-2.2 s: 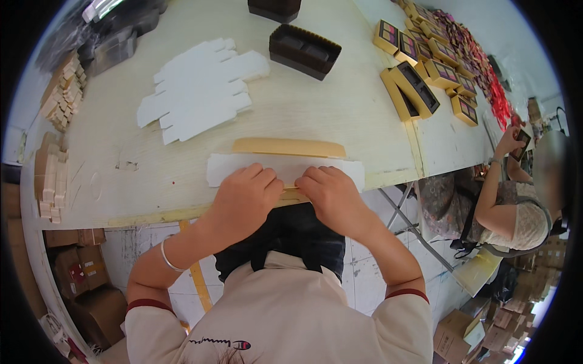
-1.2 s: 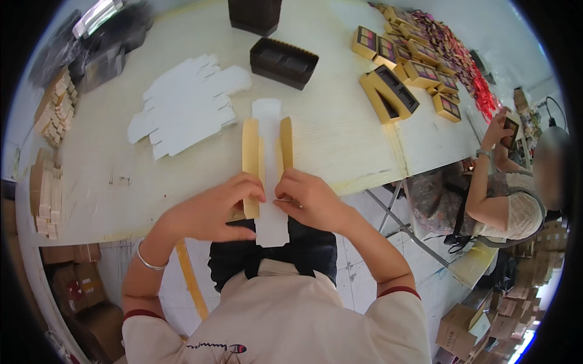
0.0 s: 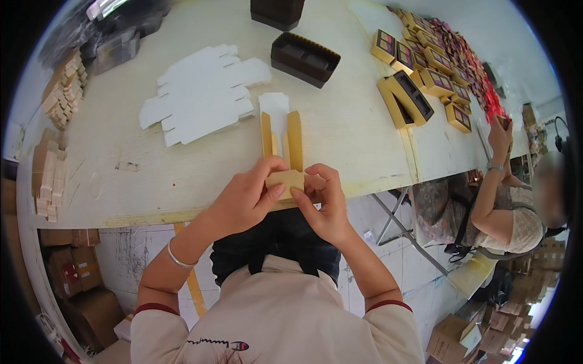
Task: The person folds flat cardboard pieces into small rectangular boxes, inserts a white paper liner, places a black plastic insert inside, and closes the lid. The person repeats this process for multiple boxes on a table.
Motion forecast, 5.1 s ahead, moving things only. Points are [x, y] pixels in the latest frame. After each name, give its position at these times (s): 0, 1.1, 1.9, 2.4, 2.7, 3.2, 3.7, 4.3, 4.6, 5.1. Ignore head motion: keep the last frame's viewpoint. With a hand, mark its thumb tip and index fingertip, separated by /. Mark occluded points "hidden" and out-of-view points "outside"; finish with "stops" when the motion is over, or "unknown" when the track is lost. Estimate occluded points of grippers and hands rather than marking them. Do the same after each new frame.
gold and white cardboard box: [282, 155] [294, 159] [282, 182] [278, 178] [279, 169] [278, 163] [280, 162] [278, 164] stops
left hand: [283, 190]/[280, 172] [270, 202]/[266, 195] [260, 210]/[269, 197] [271, 222]/[272, 208] [283, 208]/[280, 206] [285, 207]/[283, 192] [280, 198]/[277, 185] [282, 215]/[277, 203] [270, 139]/[270, 126] [264, 135]/[266, 134]
right hand: [292, 194]/[298, 177] [297, 200]/[293, 192] [311, 208]/[302, 192] [301, 213]/[302, 207] [297, 211]/[295, 202] [302, 209]/[297, 200] [295, 205]/[289, 197] [303, 206]/[297, 204] [309, 205]/[299, 200] [310, 204]/[307, 202]

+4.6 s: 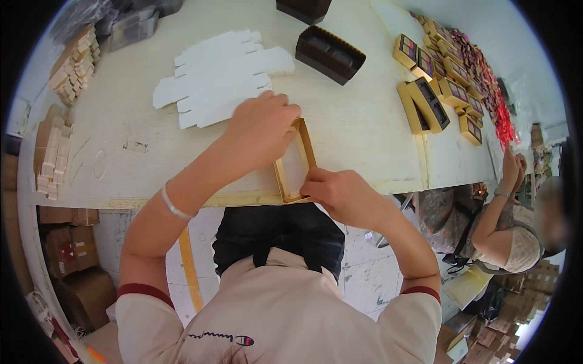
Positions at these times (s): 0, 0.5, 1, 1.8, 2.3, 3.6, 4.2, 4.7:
gold and white cardboard box: [293, 162] [293, 162] [309, 161] [312, 167] [321, 187] [291, 160] [303, 179] [306, 184]
dark plastic insert tray: [331, 51] [331, 51] [332, 52] [359, 172] [321, 168] [299, 147] [307, 163] [309, 165]
left hand: [288, 130]/[290, 117] [281, 126]/[283, 125] [280, 197]/[287, 146] [293, 195]/[295, 131] [294, 196]/[300, 141] [303, 188]/[317, 141] [298, 189]/[313, 138] [309, 191]/[317, 142]
right hand: [321, 201]/[312, 195] [322, 200]/[320, 197] [351, 76]/[353, 68] [384, 139]/[376, 144] [352, 177]/[351, 146] [327, 184]/[318, 163] [313, 193]/[326, 147] [318, 190]/[327, 142]

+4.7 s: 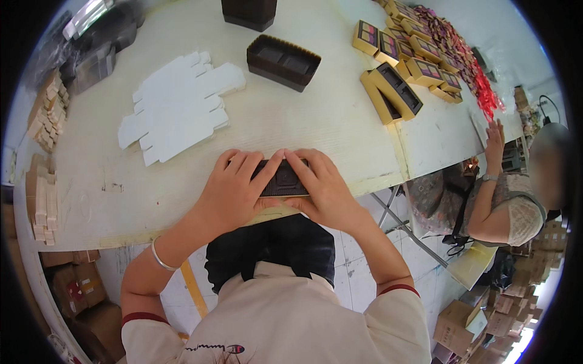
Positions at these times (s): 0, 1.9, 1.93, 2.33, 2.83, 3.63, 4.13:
gold and white cardboard box: [281, 195] [382, 91] stops
gold and white cardboard box: [179, 106] [177, 101] [176, 99] [252, 185] [252, 174] [256, 212] [271, 178]
dark plastic insert tray: [278, 177] [386, 88] stops
dark plastic insert tray: [284, 59] [317, 103] [316, 102] stops
left hand: [280, 205]/[278, 154] [181, 146]/[178, 130] [179, 145]/[178, 130] [242, 236]/[242, 227] [255, 225]/[253, 215] [227, 213]/[230, 206] [246, 170]/[252, 159]
right hand: [290, 201]/[288, 153] [339, 128]/[342, 120] [339, 128]/[342, 117] [296, 226]/[300, 213] [284, 218]/[281, 204] [302, 238]/[282, 214] [266, 209]/[268, 201]

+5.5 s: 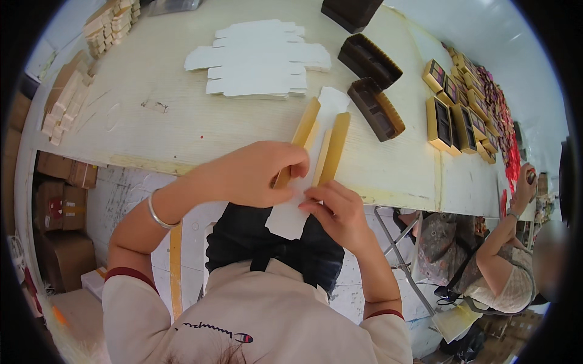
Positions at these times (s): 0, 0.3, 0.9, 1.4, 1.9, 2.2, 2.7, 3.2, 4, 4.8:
gold and white cardboard box: [314, 157] [310, 151] [318, 146] [313, 146] [313, 143] [313, 144] [316, 143] [325, 146] [315, 166] [327, 170]
left hand: [288, 189]/[298, 177] [288, 201]/[294, 180] [306, 192]/[305, 183] [305, 199]/[304, 182] [307, 192]/[302, 178] [299, 196]/[300, 188] [293, 193]/[292, 190] [288, 191]/[294, 189] [266, 206]/[271, 190] [291, 175]/[311, 114]
right hand: [303, 207]/[309, 197] [303, 200]/[308, 187] [315, 192]/[313, 179] [315, 195]/[319, 193] [314, 193]/[318, 176] [315, 202]/[312, 185] [316, 198]/[316, 192] [307, 207]/[310, 195] [343, 182]/[351, 168] [309, 136]/[305, 128]

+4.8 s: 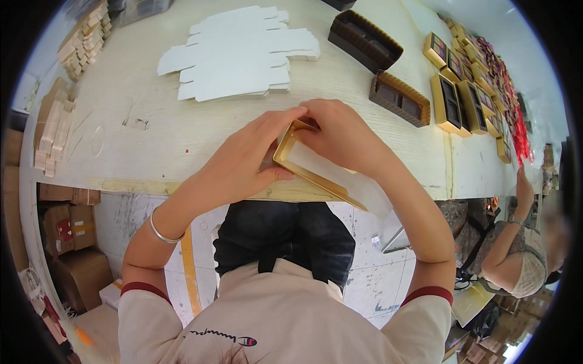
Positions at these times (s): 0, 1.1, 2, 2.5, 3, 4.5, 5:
gold and white cardboard box: [326, 168] [314, 150] [300, 140] [294, 142] [288, 147] [304, 145] [298, 165]
left hand: [287, 178]/[302, 109] [277, 176]/[306, 138] [298, 190]/[299, 179] [297, 192]/[294, 188] [294, 202]/[297, 173] [286, 200]/[276, 189] [273, 192]/[288, 136]
right hand: [303, 131]/[298, 122] [338, 179]/[339, 158] [320, 202]/[318, 187] [317, 197]/[309, 185] [312, 191]/[313, 186] [295, 205]/[305, 197] [400, 120]/[409, 102]

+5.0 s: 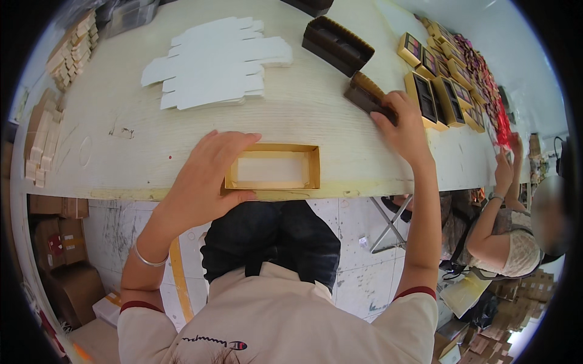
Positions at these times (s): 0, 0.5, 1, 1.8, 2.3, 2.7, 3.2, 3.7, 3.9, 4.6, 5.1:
gold and white cardboard box: [273, 167] [267, 166] [261, 166] [275, 179] [275, 173] [264, 171] [342, 134] [419, 61] stops
gold and white cardboard box blank: [215, 62] [215, 62] [215, 62] [215, 62] [215, 62] [215, 62] [215, 62] [215, 62] [215, 62] [223, 55] [329, 148]
dark plastic insert tray: [372, 98] [300, 175] [319, 154] [279, 166] [277, 158] [266, 157] [352, 129] [420, 56] stops
left hand: [252, 195]/[262, 139] [275, 181]/[300, 128] [277, 200]/[259, 121] [249, 186]/[273, 135] [246, 182]/[270, 129] [253, 183]/[271, 138] [265, 174]/[255, 119] [265, 169]/[264, 130] [261, 168]/[259, 132] [171, 103]/[179, 91] [301, 197]/[300, 187]
right hand: [374, 118]/[382, 100] [331, 138]/[299, 142] [345, 173]/[334, 142] [324, 189]/[303, 165] [298, 193]/[290, 162] [290, 189]/[290, 153] [350, 175]/[373, 147] [329, 135]/[348, 113] [334, 133]/[353, 116] [314, 142]/[336, 114] [331, 200]/[335, 183]

